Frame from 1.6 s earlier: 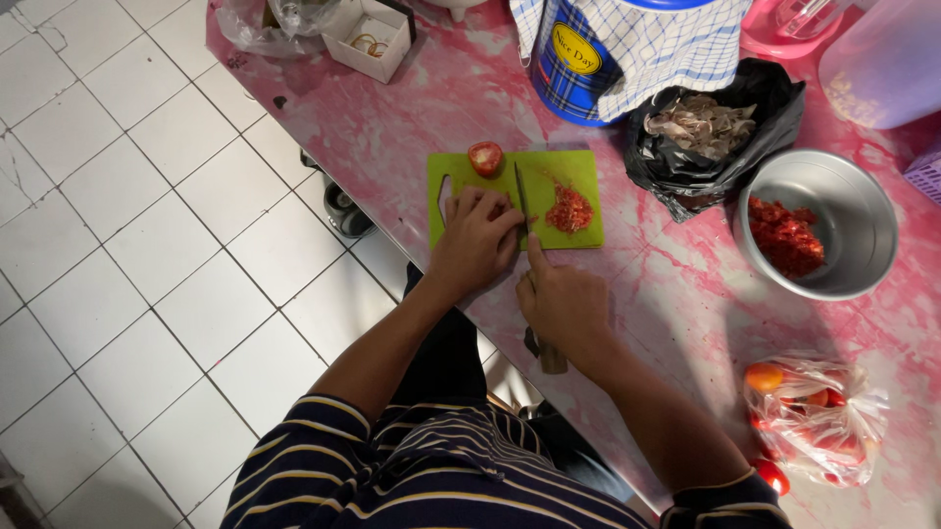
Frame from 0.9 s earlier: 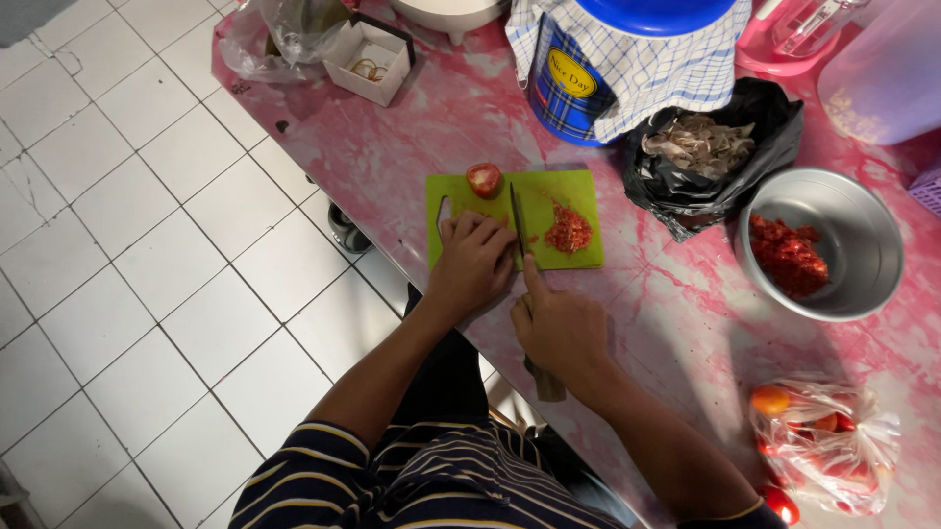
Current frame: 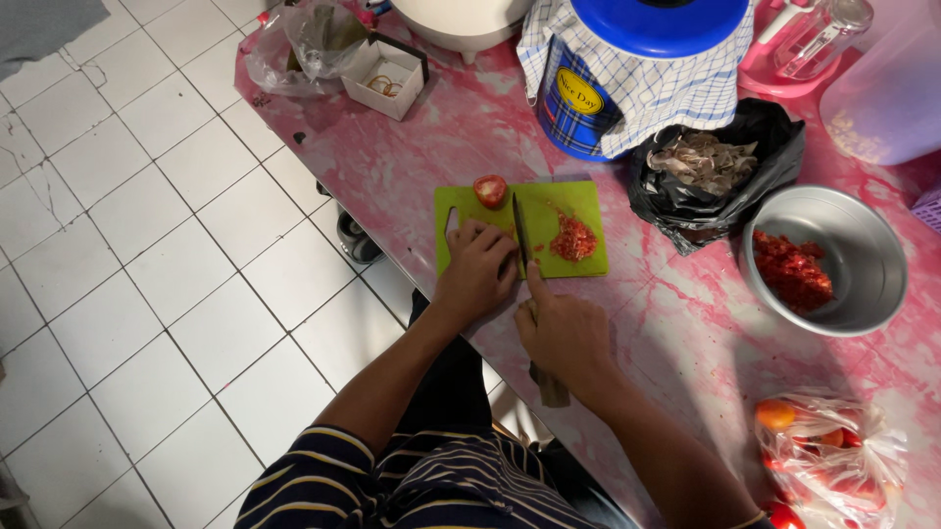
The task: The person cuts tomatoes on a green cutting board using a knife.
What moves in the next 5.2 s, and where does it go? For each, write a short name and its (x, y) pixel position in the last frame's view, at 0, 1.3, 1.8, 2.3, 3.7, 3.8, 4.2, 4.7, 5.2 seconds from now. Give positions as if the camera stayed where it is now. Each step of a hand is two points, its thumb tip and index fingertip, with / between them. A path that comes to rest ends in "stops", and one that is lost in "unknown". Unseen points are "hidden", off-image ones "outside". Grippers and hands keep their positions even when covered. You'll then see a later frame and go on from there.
left hand: (516, 262)/(515, 250) (501, 252)/(497, 230) (502, 246)/(497, 232) (506, 250)/(504, 232) (514, 242)/(515, 234) (512, 243)/(513, 234) (519, 246)/(518, 233) (516, 253)/(518, 242) (516, 248)/(515, 241)
right hand: (522, 307)/(531, 264) (513, 311)/(522, 266) (525, 311)/(528, 270) (538, 307)/(544, 263) (541, 302)/(550, 259) (537, 305)/(547, 260) (538, 297)/(549, 251) (528, 290)/(536, 247) (527, 294)/(538, 250)

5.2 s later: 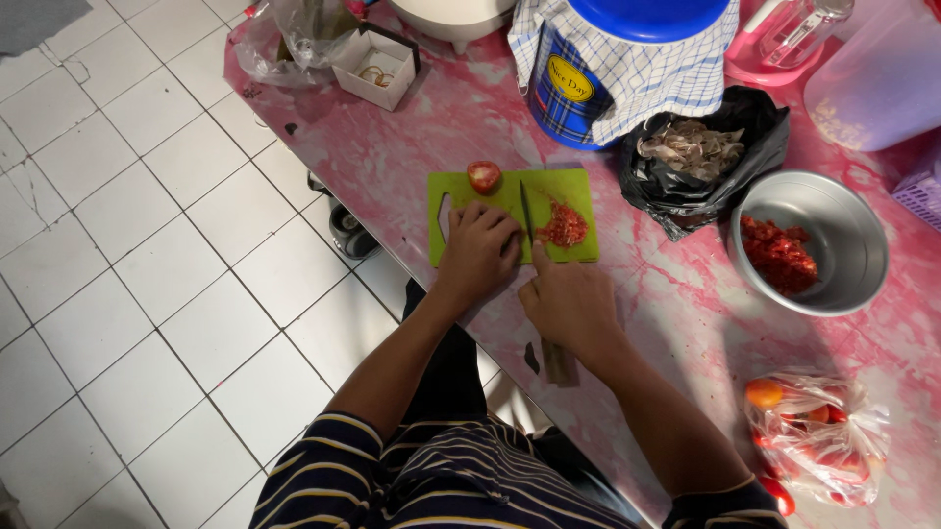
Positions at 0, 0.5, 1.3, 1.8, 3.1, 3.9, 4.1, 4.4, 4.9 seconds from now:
right hand: (529, 285)/(539, 241) (521, 291)/(532, 246) (515, 286)/(530, 242) (518, 293)/(531, 249) (513, 298)/(529, 251) (517, 296)/(529, 250) (518, 302)/(530, 256) (514, 299)/(528, 253) (515, 295)/(529, 252)

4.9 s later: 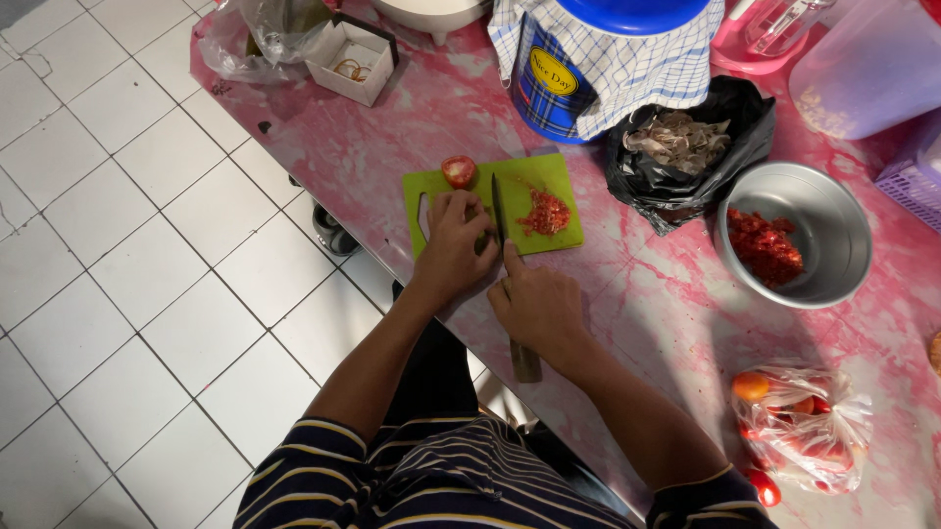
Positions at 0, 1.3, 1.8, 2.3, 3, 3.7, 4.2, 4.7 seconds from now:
knife with wooden handle: (510, 275) (521, 286) (491, 283) (533, 308) (556, 330) (557, 324) (584, 330) (578, 350)
green cutting board: (491, 209) (491, 209) (491, 209) (490, 212) (530, 255) (539, 266) stops
sliced tomato piece: hidden hidden (455, 219) (454, 225) (491, 256) (497, 243) (501, 234) (501, 234)
pile of diced tomato: (547, 215) (547, 215) (547, 215) (547, 232) (578, 306) (583, 337) stops
left hand: (493, 243)/(487, 232) (478, 236)/(475, 217) (463, 228)/(460, 206) (471, 257)/(473, 224) (513, 271)/(530, 240) (548, 276)/(564, 247) (533, 306)/(587, 317) (546, 313)/(592, 288)
right hand: (495, 286)/(510, 242) (509, 300)/(517, 251) (482, 298)/(494, 251) (521, 319)/(540, 273) (544, 341)/(582, 304) (543, 342)/(586, 307) (599, 338)/(581, 342) (592, 362)/(577, 366)

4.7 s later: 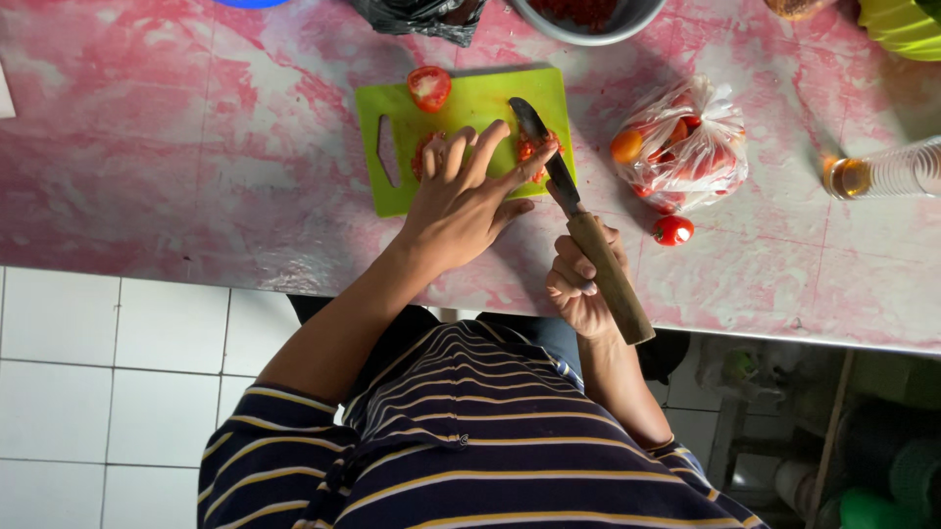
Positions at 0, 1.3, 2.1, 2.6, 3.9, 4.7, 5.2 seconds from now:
knife with wooden handle: (579, 219) (562, 236) (542, 243) (558, 247) (536, 231) (515, 231) (512, 227)
sliced tomato piece: (428, 156) (455, 180) (454, 177) (471, 169) hidden hidden hidden
left hand: (528, 207)/(551, 149) (475, 183)/(477, 155) (475, 200)/(460, 150) (483, 180)/(479, 154) (498, 182)/(494, 177) (483, 190)/(494, 185) (484, 188)/(492, 181)
right hand: (600, 221)/(589, 232) (559, 256)/(572, 202) (538, 268)/(544, 214) (557, 277)/(568, 222) (527, 265)/(543, 235) (504, 256)/(517, 206) (503, 252)/(509, 207)

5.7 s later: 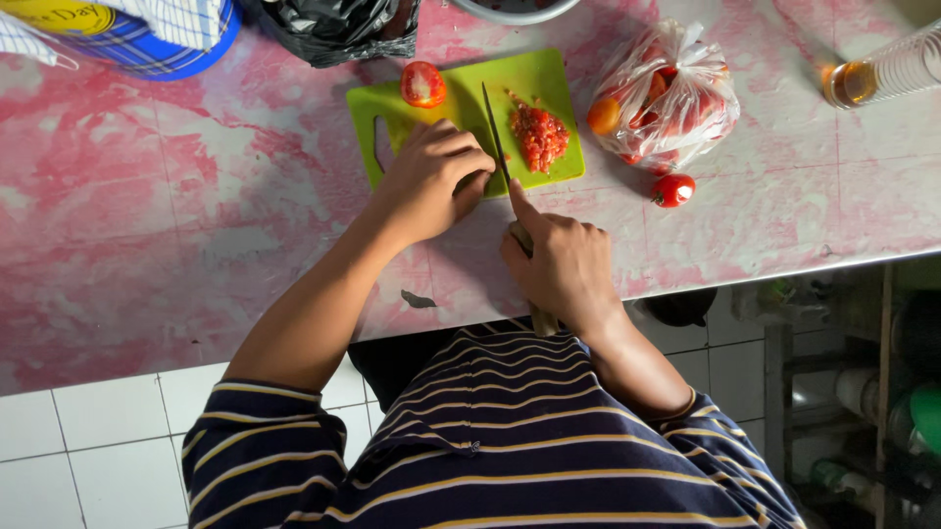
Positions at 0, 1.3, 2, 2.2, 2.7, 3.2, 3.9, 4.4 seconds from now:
right hand: (510, 235)/(509, 182) (507, 233)/(515, 175) (504, 234)/(514, 178) (500, 249)/(511, 191) (500, 228)/(510, 180) (496, 250)/(507, 199) (493, 242)/(503, 192) (495, 226)/(505, 179)

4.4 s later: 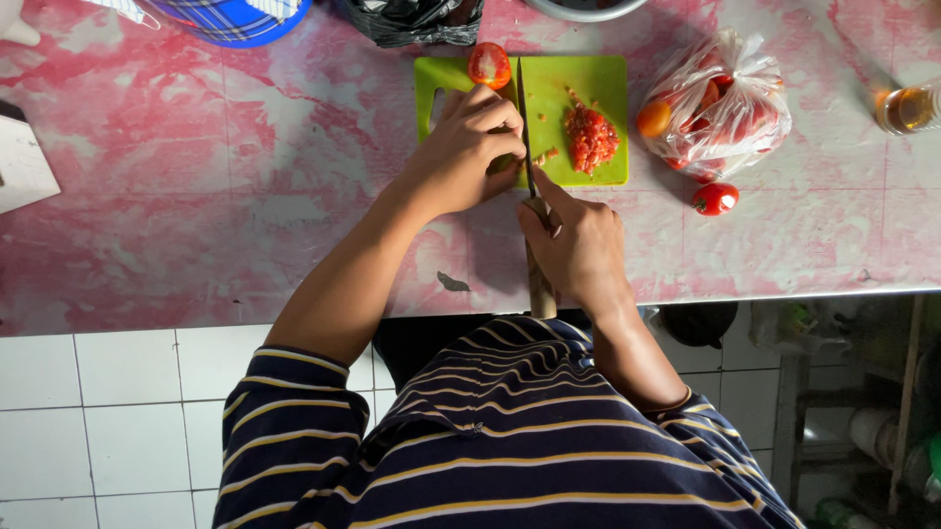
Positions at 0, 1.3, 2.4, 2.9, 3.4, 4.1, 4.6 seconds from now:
knife with wooden handle: (531, 190) (528, 194) (562, 194) (572, 188) (564, 193) (554, 193) (556, 196)
left hand: (514, 174)/(514, 162) (509, 173)/(508, 164) (494, 129)/(492, 128) (476, 167)/(484, 117) (473, 132)/(473, 126) (467, 132)/(470, 118) (480, 124)/(476, 119)
right hand: (522, 212)/(535, 166) (519, 214)/(529, 169) (557, 211)/(569, 172) (566, 211)/(581, 174) (558, 217)/(572, 177) (551, 220)/(564, 180) (550, 222)/(563, 182)

